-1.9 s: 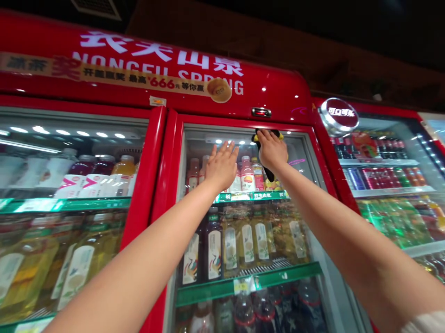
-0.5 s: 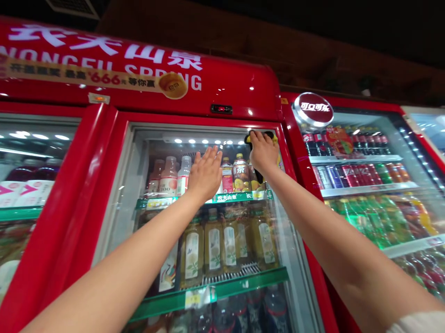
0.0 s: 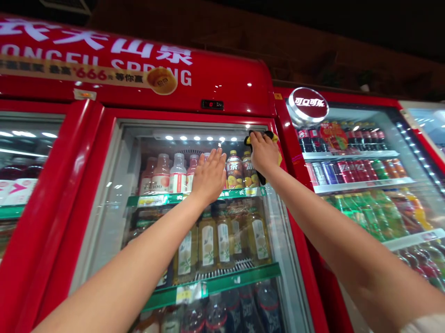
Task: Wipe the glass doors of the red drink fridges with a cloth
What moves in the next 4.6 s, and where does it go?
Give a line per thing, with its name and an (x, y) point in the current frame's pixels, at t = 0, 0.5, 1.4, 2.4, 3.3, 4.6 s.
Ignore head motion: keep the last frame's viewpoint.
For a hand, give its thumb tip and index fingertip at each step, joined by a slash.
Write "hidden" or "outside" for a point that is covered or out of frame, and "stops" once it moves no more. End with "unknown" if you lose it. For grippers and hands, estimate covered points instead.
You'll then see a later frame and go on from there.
yellow and black cloth: (262, 151) (269, 147) (278, 176) (265, 164) (234, 175) (187, 163)
left hand: (223, 170)/(226, 155) (229, 172)/(231, 157) (236, 188)/(238, 171) (215, 198)/(218, 179) (191, 203)/(195, 181) (138, 199)/(148, 177)
right hand: (256, 144)/(249, 132) (264, 141)/(259, 130) (273, 175)/(260, 160) (253, 164)/(246, 152) (221, 176)/(213, 166) (171, 163)/(165, 152)

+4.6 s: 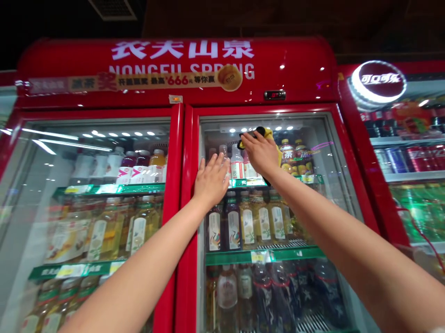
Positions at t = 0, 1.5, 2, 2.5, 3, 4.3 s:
yellow and black cloth: (260, 147) (217, 169) (222, 167) (231, 173) (261, 169) (321, 165)
left hand: (226, 176)/(229, 160) (207, 217)/(205, 194) (207, 221)/(202, 195) (208, 221)/(203, 195) (220, 215)/(226, 189) (292, 194)/(294, 171)
right hand: (248, 148)/(240, 138) (205, 178)/(194, 176) (217, 177)/(206, 173) (224, 178)/(214, 169) (255, 170)/(246, 155) (315, 163)/(306, 147)

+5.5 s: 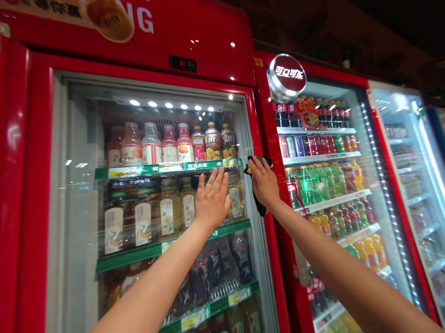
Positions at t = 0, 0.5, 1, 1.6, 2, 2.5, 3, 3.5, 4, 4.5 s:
yellow and black cloth: (259, 179) (261, 200) (254, 187) (246, 181) (231, 182) (219, 191) (207, 195) (186, 204) (172, 205) (149, 212)
left hand: (228, 195)/(227, 173) (227, 208)/(227, 183) (220, 211)/(220, 186) (203, 214)/(204, 190) (191, 216)/(193, 190) (174, 223)/(177, 197) (155, 237)/(160, 207) (120, 250)/(130, 218) (85, 255)/(97, 221) (58, 278)/(71, 240)
right hand: (255, 173)/(248, 159) (257, 195)/(248, 179) (247, 189)/(233, 177) (235, 182)/(225, 174) (225, 184)/(212, 177) (212, 194)/(199, 188) (195, 202)/(183, 195) (179, 215)/(159, 211) (165, 216)/(142, 208) (136, 228)/(115, 221)

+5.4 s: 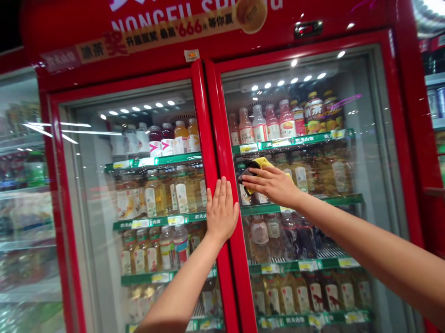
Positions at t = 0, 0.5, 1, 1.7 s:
yellow and black cloth: (259, 174) (255, 171) (262, 205) (274, 181)
left hand: (235, 203)/(230, 181) (230, 208)/(227, 186) (231, 212)/(229, 190) (235, 221)/(232, 200)
right hand: (253, 184)/(240, 180) (251, 182)/(235, 177) (255, 215)/(238, 212) (268, 194)/(257, 184)

